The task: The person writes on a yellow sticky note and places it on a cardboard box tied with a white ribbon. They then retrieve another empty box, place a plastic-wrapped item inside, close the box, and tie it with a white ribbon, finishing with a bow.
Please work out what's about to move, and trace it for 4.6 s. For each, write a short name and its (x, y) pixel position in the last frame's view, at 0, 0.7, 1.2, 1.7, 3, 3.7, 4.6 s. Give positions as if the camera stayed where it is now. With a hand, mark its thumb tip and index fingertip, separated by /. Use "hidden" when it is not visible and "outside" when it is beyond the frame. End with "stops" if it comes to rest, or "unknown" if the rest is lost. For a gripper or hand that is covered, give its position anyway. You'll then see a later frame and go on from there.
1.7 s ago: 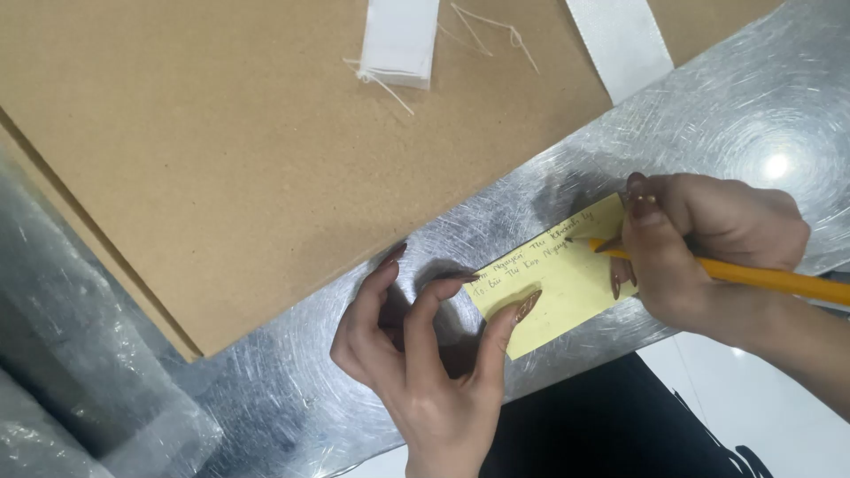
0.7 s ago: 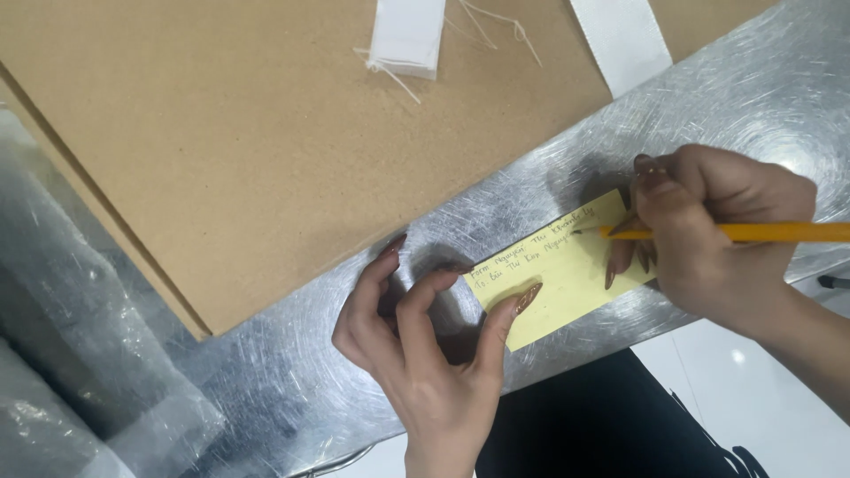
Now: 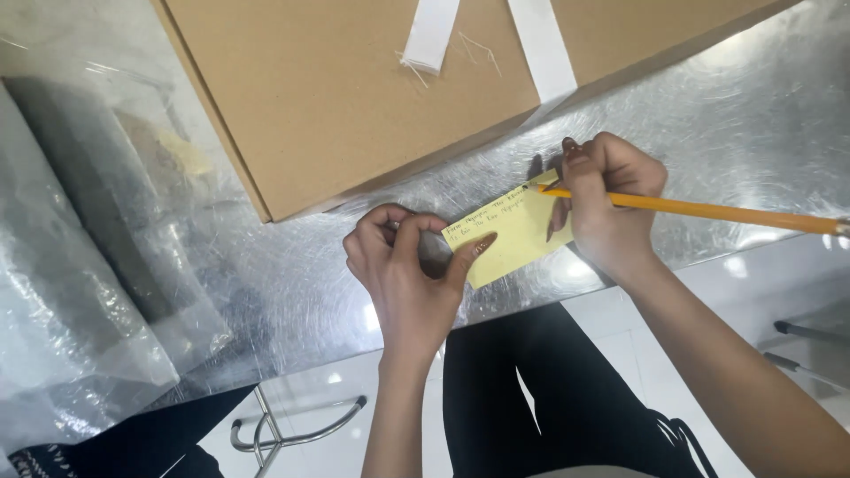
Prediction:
yellow handwritten sticky note: (511, 231) (488, 252) (180, 201) outside outside outside outside
orange-yellow pencil: (684, 208) (693, 135) (521, 114) outside outside stops
left hand: (489, 241)/(442, 229) (439, 261)/(433, 258) (114, 264)/(153, 260) outside outside outside outside
right hand: (571, 149)/(596, 199) (571, 132)/(584, 160) (353, 154)/(360, 145) outside outside outside outside

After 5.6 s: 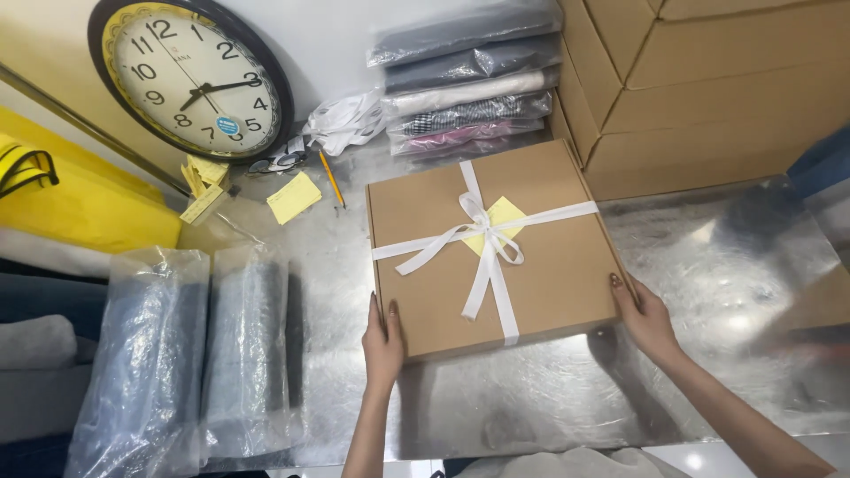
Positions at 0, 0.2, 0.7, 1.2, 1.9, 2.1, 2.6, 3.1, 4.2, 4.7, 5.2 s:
cardboard box with white bow: (489, 246) (491, 253) (519, 304) (647, 334) (766, 298) (764, 299) (771, 297) (762, 316) stops
left hand: (394, 308)/(374, 293) (403, 322)/(388, 306) (403, 387)/(389, 351) (515, 411)/(492, 368) (680, 387)/(622, 347) (667, 394)/(622, 358) (654, 382)/(613, 351) (685, 270)/(706, 282) unknown
right hand: (612, 279)/(619, 269) (616, 289)/(620, 281) (678, 345)/(669, 335) (840, 404)/(819, 394) outside outside outside outside unknown

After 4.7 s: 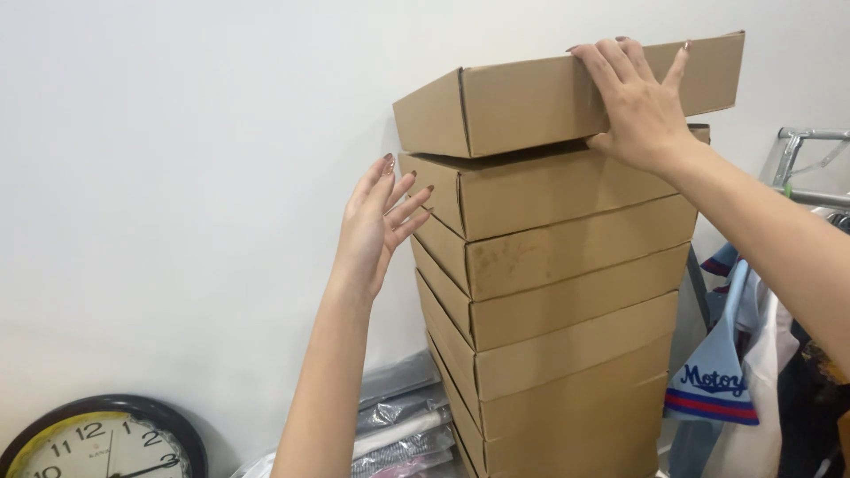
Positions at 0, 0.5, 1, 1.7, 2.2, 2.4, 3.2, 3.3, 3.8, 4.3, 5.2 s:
plain cardboard box: (564, 97) (578, 150) (344, 371) outside outside outside outside outside outside outside outside
left hand: (388, 172)/(388, 159) (387, 262)/(337, 225) outside outside outside outside outside outside outside outside outside
right hand: (594, 141)/(578, 55) (593, 231)/(558, 160) (521, 390)/(535, 319) outside outside outside outside outside outside (477, 435)/(468, 411) (421, 476)/(449, 446)

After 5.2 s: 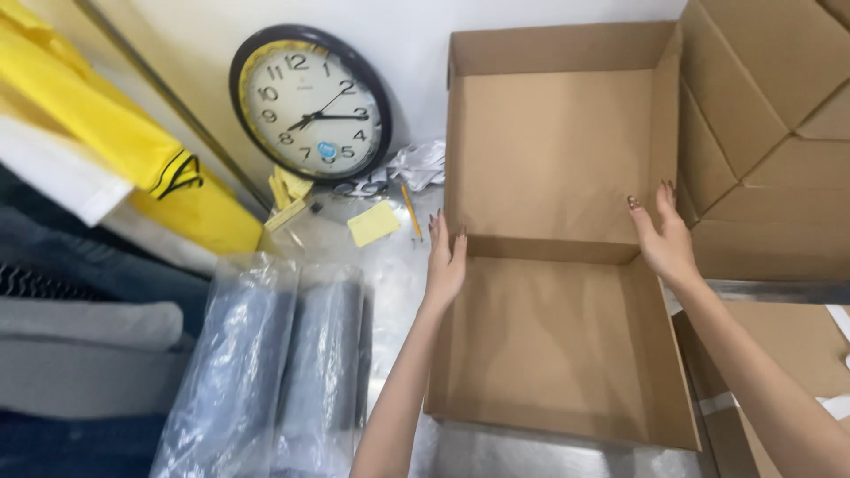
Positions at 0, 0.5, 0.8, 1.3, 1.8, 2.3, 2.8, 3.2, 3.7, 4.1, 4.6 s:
plastic-wrapped blue garment: (228, 369) (228, 369) (228, 369) (253, 355) (258, 354) (401, 301) (569, 282) (558, 308) (553, 319) stops
left hand: (461, 234)/(438, 212) (301, 332)/(288, 308) (205, 363)/(192, 342) (215, 353)/(224, 341) (211, 365)/(222, 349) (330, 299)/(344, 279) (539, 257)/(536, 247) (547, 285)/(536, 278) (546, 290)/(534, 294) (550, 299)/(542, 285) (457, 214)/(438, 177)
right hand: (631, 202)/(661, 187) (432, 287)/(422, 270) (342, 335)/(339, 324) (265, 336)/(290, 328) (253, 332)/(277, 335) (427, 300)/(424, 294) (581, 295)/(574, 286) (568, 315)/(561, 310) (559, 310)/(556, 350) (613, 350)/(607, 371) (671, 242)/(679, 246)

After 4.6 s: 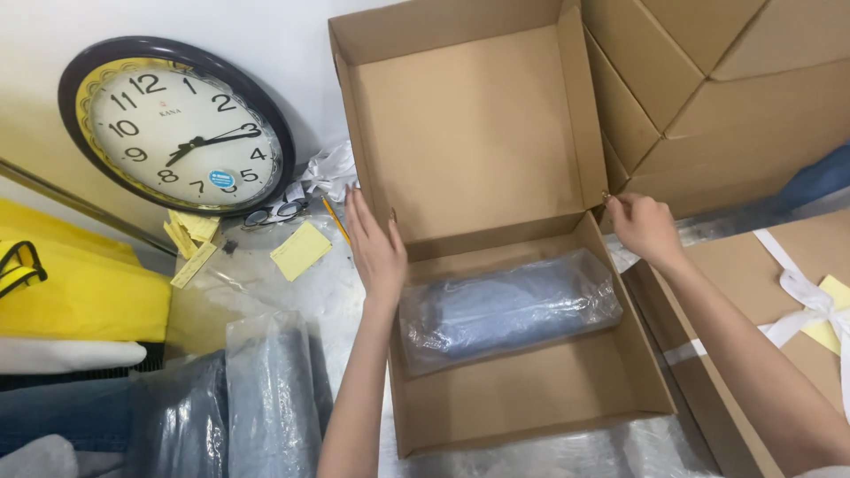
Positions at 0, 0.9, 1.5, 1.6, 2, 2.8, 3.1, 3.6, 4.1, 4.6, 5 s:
plain cardboard box: (498, 252) (517, 264) (532, 330) (540, 345) (529, 364) (512, 312) (512, 314) (561, 393) (561, 380) (566, 365) (563, 369)
left hand: (388, 222)/(355, 188) (397, 284)/(376, 260) (381, 313)/(311, 264) (385, 344)/(340, 279) (371, 405)/(396, 376) (401, 412)/(402, 398) (408, 427)/(410, 408) (356, 475)/(363, 421) (326, 441)/(333, 385) outside/(346, 399) (412, 449)/(343, 409)
right hand: (607, 199)/(614, 200) (599, 237)/(614, 206) (715, 255)/(739, 214) (736, 294)/(751, 235) (767, 350)/(713, 330) (668, 373)/(665, 366) (668, 353)/(666, 349) (813, 367)/(744, 336) (830, 350)/(759, 313) outside/(759, 296) (765, 363)/(791, 309)

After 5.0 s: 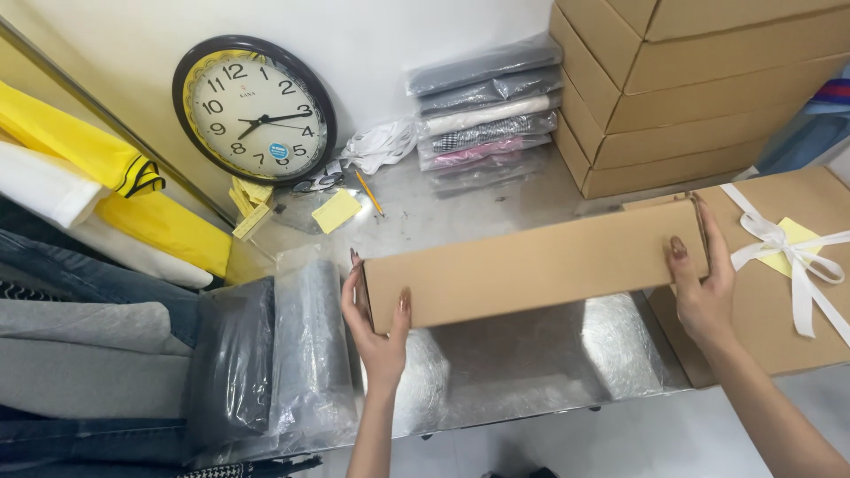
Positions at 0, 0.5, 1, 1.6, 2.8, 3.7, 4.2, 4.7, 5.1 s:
plain cardboard box: (529, 264) (514, 257) (506, 263) (514, 269) stops
long white ribbon: (380, 146) (380, 146) (380, 146) (380, 146) (380, 146) (404, 132) (469, 206) (507, 221) (499, 255)
left hand: (405, 298)/(357, 269) (409, 316)/(401, 312) (433, 332)/(413, 323) (397, 308)/(389, 297) (363, 203)/(373, 203) (383, 179)/(407, 184) (408, 178)/(417, 174) (370, 172)/(387, 168) (374, 201)/(383, 211)
right hand: (678, 244)/(699, 204) (639, 283)/(635, 292) (610, 304)/(612, 305) (571, 254)/(589, 231) (372, 171)/(364, 145) (427, 136)/(431, 128) (531, 209)/(523, 210) (618, 247)/(598, 251) (582, 255)/(581, 266)

